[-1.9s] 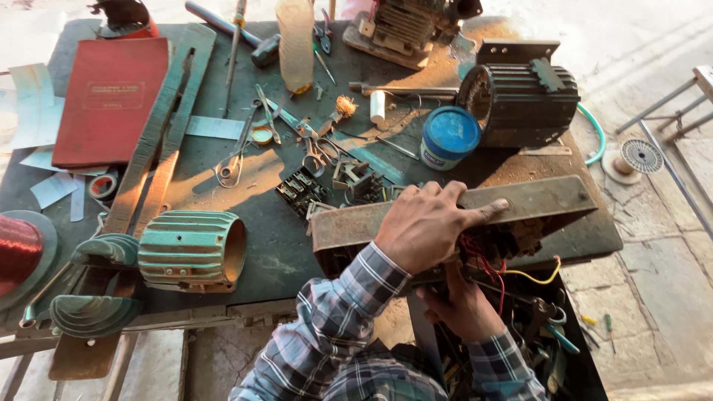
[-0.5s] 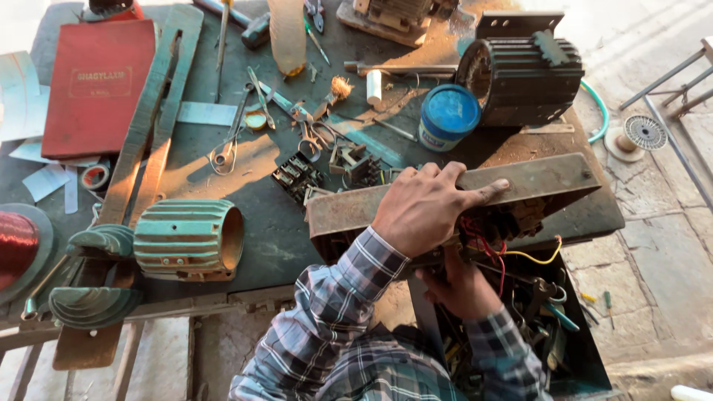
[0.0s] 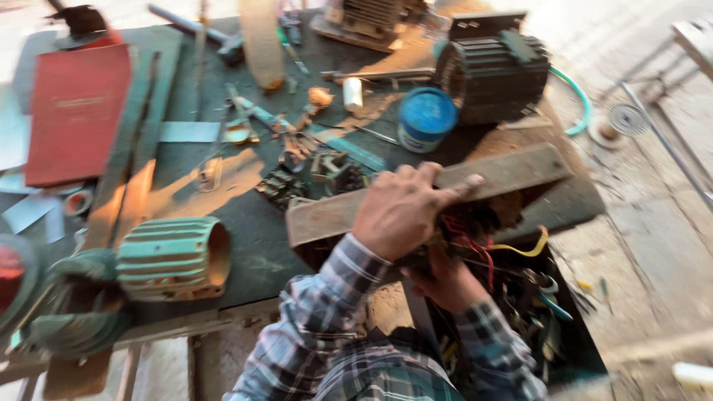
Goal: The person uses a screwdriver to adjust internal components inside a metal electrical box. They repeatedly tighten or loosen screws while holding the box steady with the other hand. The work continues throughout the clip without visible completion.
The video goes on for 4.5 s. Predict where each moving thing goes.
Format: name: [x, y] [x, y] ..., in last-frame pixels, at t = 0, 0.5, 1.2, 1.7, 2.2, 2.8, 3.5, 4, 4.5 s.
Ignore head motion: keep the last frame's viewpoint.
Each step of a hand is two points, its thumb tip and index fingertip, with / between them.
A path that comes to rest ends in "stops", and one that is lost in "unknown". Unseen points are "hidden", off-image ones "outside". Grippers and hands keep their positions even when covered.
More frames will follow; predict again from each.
rusty metal electrical box: [435, 213] [417, 216] [421, 214] [420, 209] [423, 203] [429, 222] [423, 224] stops
flat metal hand tool (screwdriver): hidden hidden hidden [440, 282] [514, 317] [466, 285] hidden hidden [442, 274]
left hand: [426, 204]/[474, 178] [420, 203]/[473, 178] [421, 195]/[472, 173] [416, 194]/[470, 172] [412, 203]/[463, 178] [422, 230]/[477, 202] stops
right hand: [405, 275]/[421, 235] [398, 273]/[421, 222] [400, 269]/[422, 224] [446, 296]/[444, 277] [527, 331]/[526, 313] [476, 299]/[475, 283] [440, 272]/[447, 249] [420, 282]/[439, 240] [420, 291]/[437, 247]

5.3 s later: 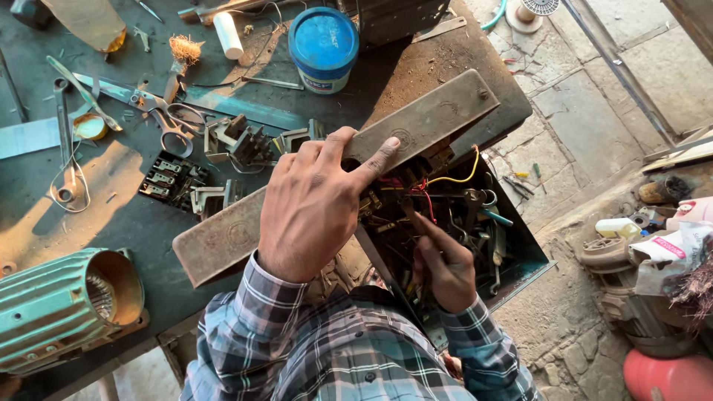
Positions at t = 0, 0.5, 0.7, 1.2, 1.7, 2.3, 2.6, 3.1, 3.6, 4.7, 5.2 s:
rusty metal electrical box: [343, 182] [353, 201] [355, 202] [347, 197] [345, 199] [346, 201] [348, 191] [360, 192] [369, 194] [367, 185] [372, 180]
flat metal hand tool (screwdriver): [417, 219] [418, 233] [426, 225] [460, 195] hidden hidden hidden [453, 208] [404, 219] [394, 245] [313, 260]
left hand: [345, 182]/[395, 135] [410, 220]/[395, 186] [405, 225]/[395, 203] [391, 197]/[378, 161] [387, 200]/[378, 140] [388, 203]/[377, 145] [387, 199]/[379, 152] [384, 206]/[382, 162] [359, 234]/[364, 159] [364, 186]/[372, 136] [364, 185]/[376, 134]
right hand: [423, 242]/[415, 215] [428, 243]/[407, 221] [425, 245]/[404, 225] [480, 212]/[472, 182] outside outside [473, 196]/[467, 196] [467, 229]/[466, 222] [411, 231]/[405, 211] [395, 260]/[404, 247] [306, 266]/[303, 243]

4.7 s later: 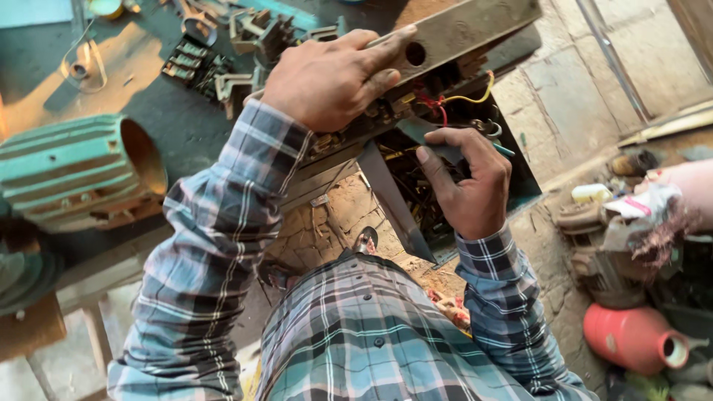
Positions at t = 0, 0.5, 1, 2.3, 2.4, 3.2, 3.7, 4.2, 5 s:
rusty metal electrical box: [396, 80] [398, 81] [402, 80] [391, 40] [390, 40] [393, 54] [395, 57] [391, 61] [398, 64]
flat metal hand tool (screwdriver): [421, 134] [340, 149] hidden hidden hidden hidden hidden hidden hidden
left hand: [395, 77]/[404, 30] [391, 83]/[406, 32] [391, 77]/[413, 30] [325, 54]/[328, 25] [323, 51]/[326, 19] [330, 73]/[336, 43] [326, 76]/[332, 45] [321, 77]/[330, 45] [328, 77]/[336, 50]
right hand: [421, 148]/[431, 136] [332, 156]/[333, 130] [307, 181]/[311, 124] [307, 157]/[308, 90] [298, 147]/[301, 82] [307, 173]/[315, 115] [298, 162]/[305, 112] [294, 158]/[301, 99] [299, 173]/[308, 108]

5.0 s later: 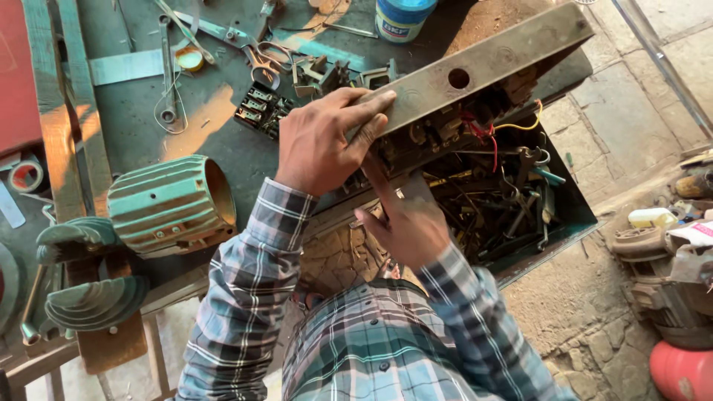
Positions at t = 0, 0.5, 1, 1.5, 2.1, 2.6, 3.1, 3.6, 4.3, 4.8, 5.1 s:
flat metal hand tool (screwdriver): hidden [407, 186] [380, 165] hidden hidden hidden hidden hidden hidden hidden hidden
left hand: [384, 117]/[392, 93] [384, 103]/[389, 82] [385, 108]/[389, 84] [385, 107]/[390, 85] [381, 111]/[388, 90] [386, 115]/[393, 93] [385, 118]/[389, 95] [383, 113]/[388, 92] [389, 116]/[392, 89] [396, 125]/[390, 94] [396, 119]/[391, 88]
right hand: [352, 204]/[365, 146] [400, 195]/[401, 167] [370, 178]/[377, 142] [350, 187]/[367, 141] [346, 194]/[363, 139] [344, 195]/[365, 146] [344, 204]/[365, 153] [345, 193]/[367, 144] [352, 190]/[373, 143] [350, 191]/[368, 133] [357, 195]/[372, 148]

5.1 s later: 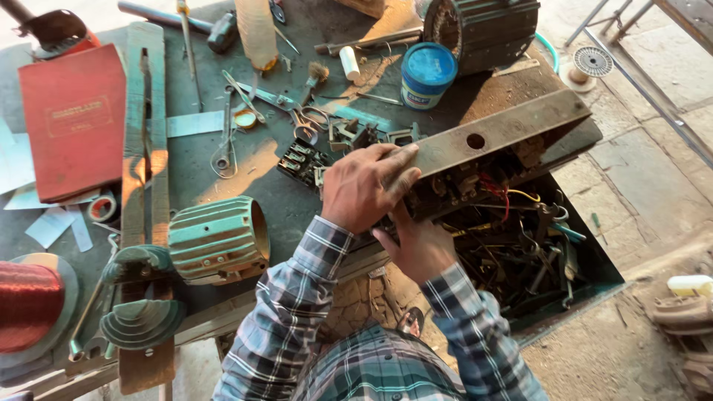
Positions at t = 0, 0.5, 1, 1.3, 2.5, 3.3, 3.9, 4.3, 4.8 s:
right hand: [379, 240]/[395, 198] [383, 238]/[401, 192] [386, 240]/[401, 197] [387, 250]/[403, 198] [386, 233]/[406, 193] [390, 233]/[413, 191] [390, 229]/[409, 200] [399, 218]/[412, 199] [382, 226]/[399, 205]

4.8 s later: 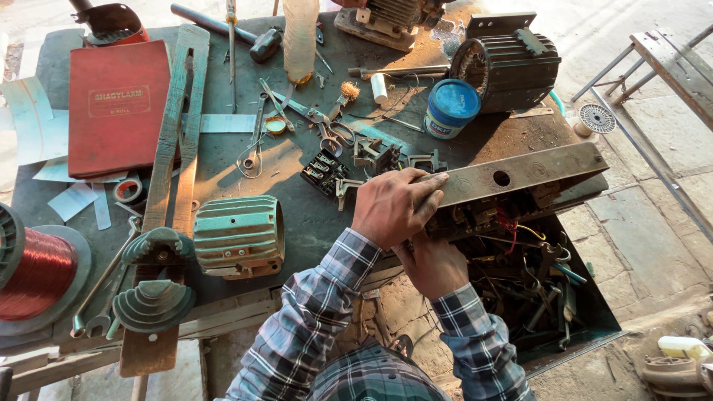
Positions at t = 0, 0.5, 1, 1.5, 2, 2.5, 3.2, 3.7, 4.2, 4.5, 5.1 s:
left hand: [439, 195]/[444, 176] [440, 195]/[445, 177] [439, 194]/[444, 178] [439, 195]/[444, 176] [437, 195]/[442, 176] [431, 192]/[436, 174] [423, 194]/[428, 177] [428, 206]/[433, 179] [444, 213]/[443, 178] stops
right hand: [392, 243]/[410, 226] [391, 253]/[416, 224] [388, 252]/[412, 224] [391, 252]/[414, 221] [393, 255]/[414, 216] [387, 252]/[406, 218] [383, 257]/[396, 211] [387, 261]/[401, 222] [396, 262]/[407, 248] stops

